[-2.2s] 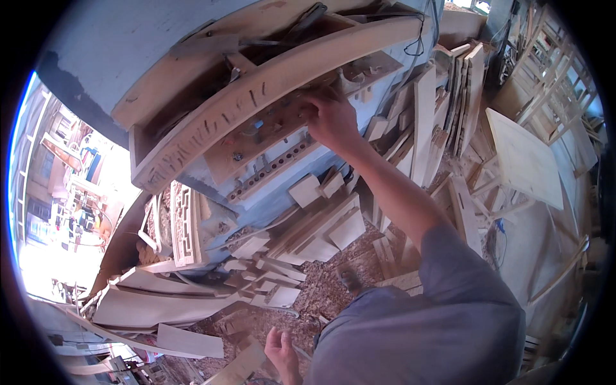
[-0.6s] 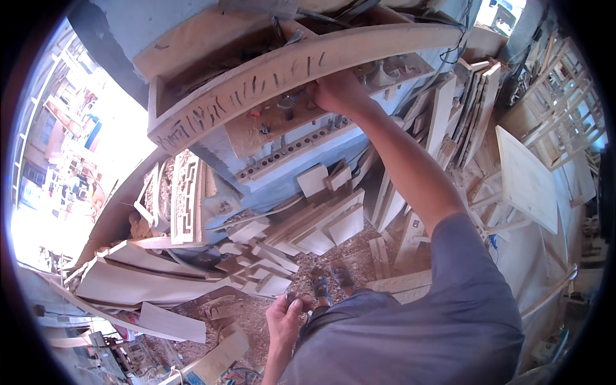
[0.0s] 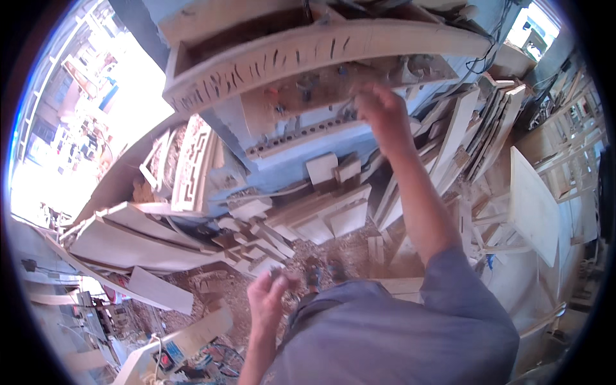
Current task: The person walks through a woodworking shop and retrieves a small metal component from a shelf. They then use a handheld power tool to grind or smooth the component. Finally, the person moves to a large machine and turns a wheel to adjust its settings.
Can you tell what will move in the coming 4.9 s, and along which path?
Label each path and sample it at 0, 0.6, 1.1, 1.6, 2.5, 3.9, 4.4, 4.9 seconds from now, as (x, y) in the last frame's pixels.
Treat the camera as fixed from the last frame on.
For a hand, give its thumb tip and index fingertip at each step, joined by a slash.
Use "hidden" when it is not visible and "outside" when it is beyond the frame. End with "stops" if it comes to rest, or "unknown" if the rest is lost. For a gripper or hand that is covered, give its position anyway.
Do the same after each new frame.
metal router bit with bearing tip: (275, 273) (278, 238) (266, 287) (265, 288) (270, 273) (268, 282) (260, 282) (286, 271)
thin-shank metal router bit: hidden (325, 201) (344, 74) hidden hidden hidden hidden hidden
dark metal router bit: hidden hidden hidden hidden (340, 74) (337, 76) (353, 111) hidden
left hand: (284, 276)/(287, 273) (300, 239)/(302, 232) (276, 288)/(277, 283) (272, 287)/(273, 285) (280, 275)/(280, 272) (278, 283)/(278, 279) (268, 283)/(274, 280) (296, 272)/(294, 258)
right hand: (355, 97)/(349, 93) (339, 192)/(333, 185) (353, 77)/(350, 69) (337, 77)/(333, 70) (341, 73)/(336, 63) (341, 76)/(333, 67) (357, 123)/(352, 116) (308, 289)/(300, 283)

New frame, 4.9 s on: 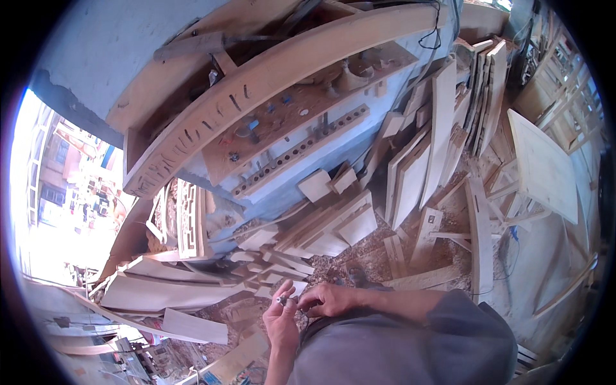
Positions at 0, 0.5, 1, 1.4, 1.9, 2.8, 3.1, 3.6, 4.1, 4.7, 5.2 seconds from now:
metal router bit with bearing tip: (283, 300) (319, 288) (341, 273) (315, 273) hidden hidden (406, 318) (450, 370) outside outside outside
dark metal router bit: hidden hidden hidden hidden (334, 268) (382, 298) (407, 323) (443, 376) outside outside hidden
left hand: (292, 300)/(290, 287) (334, 291)/(336, 277) (345, 276)/(353, 269) (317, 278)/(329, 269) (324, 271)/(331, 255) (370, 301)/(379, 293) (395, 320)/(409, 304) (444, 372)/(458, 359) outside outside outside
right hand: (309, 313)/(301, 308) (331, 293)/(321, 291) (351, 279)/(343, 280) (330, 280)/(323, 285) (339, 277)/(334, 275) (383, 311)/(378, 303) (409, 331)/(396, 331) (445, 381)/(432, 375) outside outside outside

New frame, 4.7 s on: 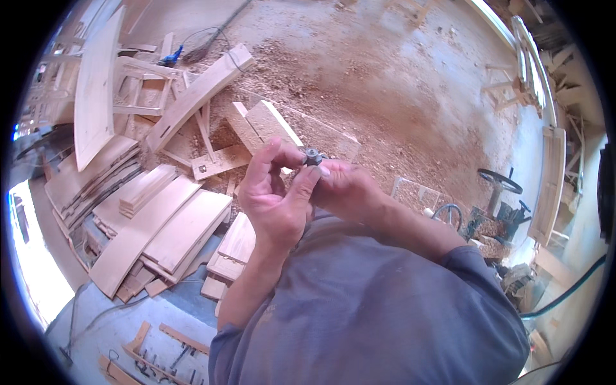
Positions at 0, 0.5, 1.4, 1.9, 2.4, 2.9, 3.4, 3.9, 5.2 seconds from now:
metal router bit with bearing tip: (313, 157) (337, 112) (378, 29) outside outside outside outside hidden hidden
dark metal router bit: (322, 158) hidden hidden hidden outside hidden hidden hidden hidden
left hand: (312, 170)/(280, 135) (365, 106)/(338, 71) (407, 5)/outside outside outside unknown
right hand: (326, 162)/(300, 180) (363, 105)/(338, 109) (402, 10)/(396, 21) outside outside unknown

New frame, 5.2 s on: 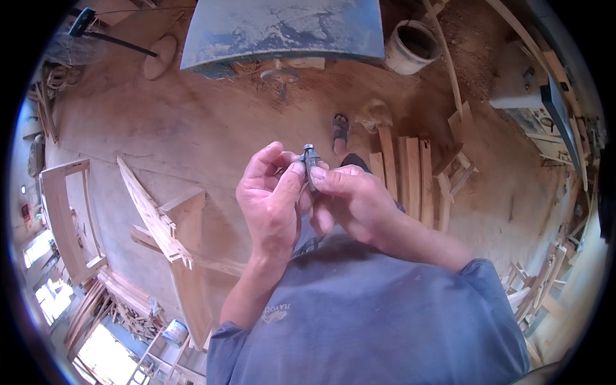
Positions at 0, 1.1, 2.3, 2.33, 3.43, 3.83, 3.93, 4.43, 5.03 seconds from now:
metal router bit with bearing tip: (305, 160) outside (284, 53) (287, 56) (315, 17) stops
dark metal router bit: (312, 166) outside (294, 40) (297, 43) (318, 18) stops
left hand: (292, 167)/(285, 144) outside (289, 51)/(279, 41) (291, 56)/(281, 45) (209, 164)/(207, 173) (196, 187)/(194, 196) (192, 182)/(193, 192) (193, 30)/(197, 34) (187, 26)/(184, 31)
right hand: (318, 168)/(311, 198) outside/(264, 7) (294, 49)/(286, 51) (296, 52)/(289, 53) (310, 180)/(319, 187) (303, 192)/(314, 199) (301, 196)/(310, 202) (288, 110)/(288, 113) (283, 88)/(282, 90)

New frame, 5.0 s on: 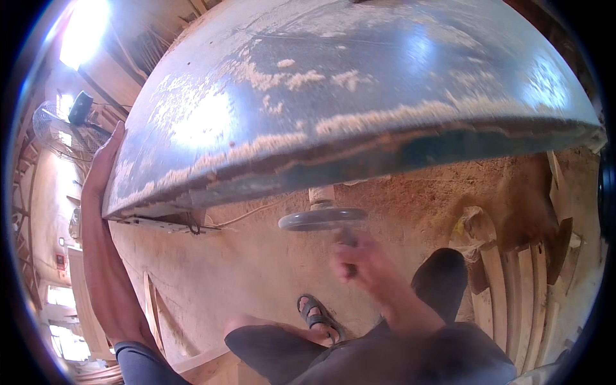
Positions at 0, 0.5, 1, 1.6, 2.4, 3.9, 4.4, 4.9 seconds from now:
machine handwheel with crank handle: (322, 219) (317, 223) (325, 216) (339, 214) (323, 218) (330, 216) (338, 218) (329, 217)
left hand: (122, 125)/(136, 135) (118, 133)/(130, 141) (122, 126)/(134, 131) (107, 201)/(117, 187) (107, 226)/(107, 205) (106, 216)/(103, 200) (107, 216)/(105, 196) (105, 214)/(103, 193)
right hand: (330, 244)/(329, 248) (303, 243)/(306, 247) (300, 247)/(300, 248) (306, 245)/(308, 244) (329, 246)/(334, 244) (314, 246)/(321, 236) (341, 244)/(347, 241) (298, 250)/(305, 249)

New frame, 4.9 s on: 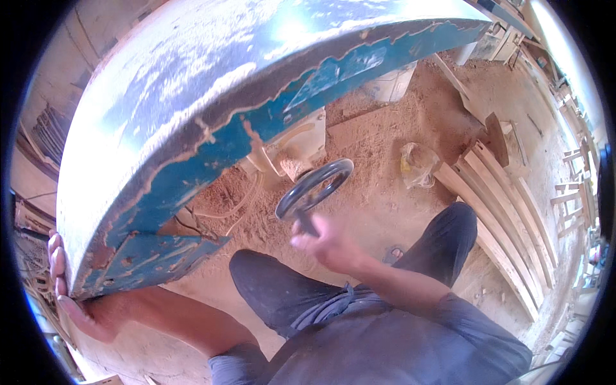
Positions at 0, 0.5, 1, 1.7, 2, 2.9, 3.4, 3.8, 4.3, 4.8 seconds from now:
left hand: (68, 299)/(54, 266) (87, 299)/(70, 276) (296, 245)/(304, 234) (319, 219)/(326, 216) (318, 215)/(326, 217) (319, 218)/(323, 214) (345, 204)/(348, 204) (351, 196)/(354, 196) (347, 198)/(350, 197) (321, 219)/(322, 219)
right hand: (301, 237)/(305, 234) (295, 241)/(301, 236) (296, 244)/(297, 242) (313, 233)/(309, 224) (316, 235)/(306, 224) (312, 232)/(306, 228) (331, 218)/(326, 211) (335, 212)/(331, 206) (339, 216)/(332, 212) (313, 234)/(307, 235)

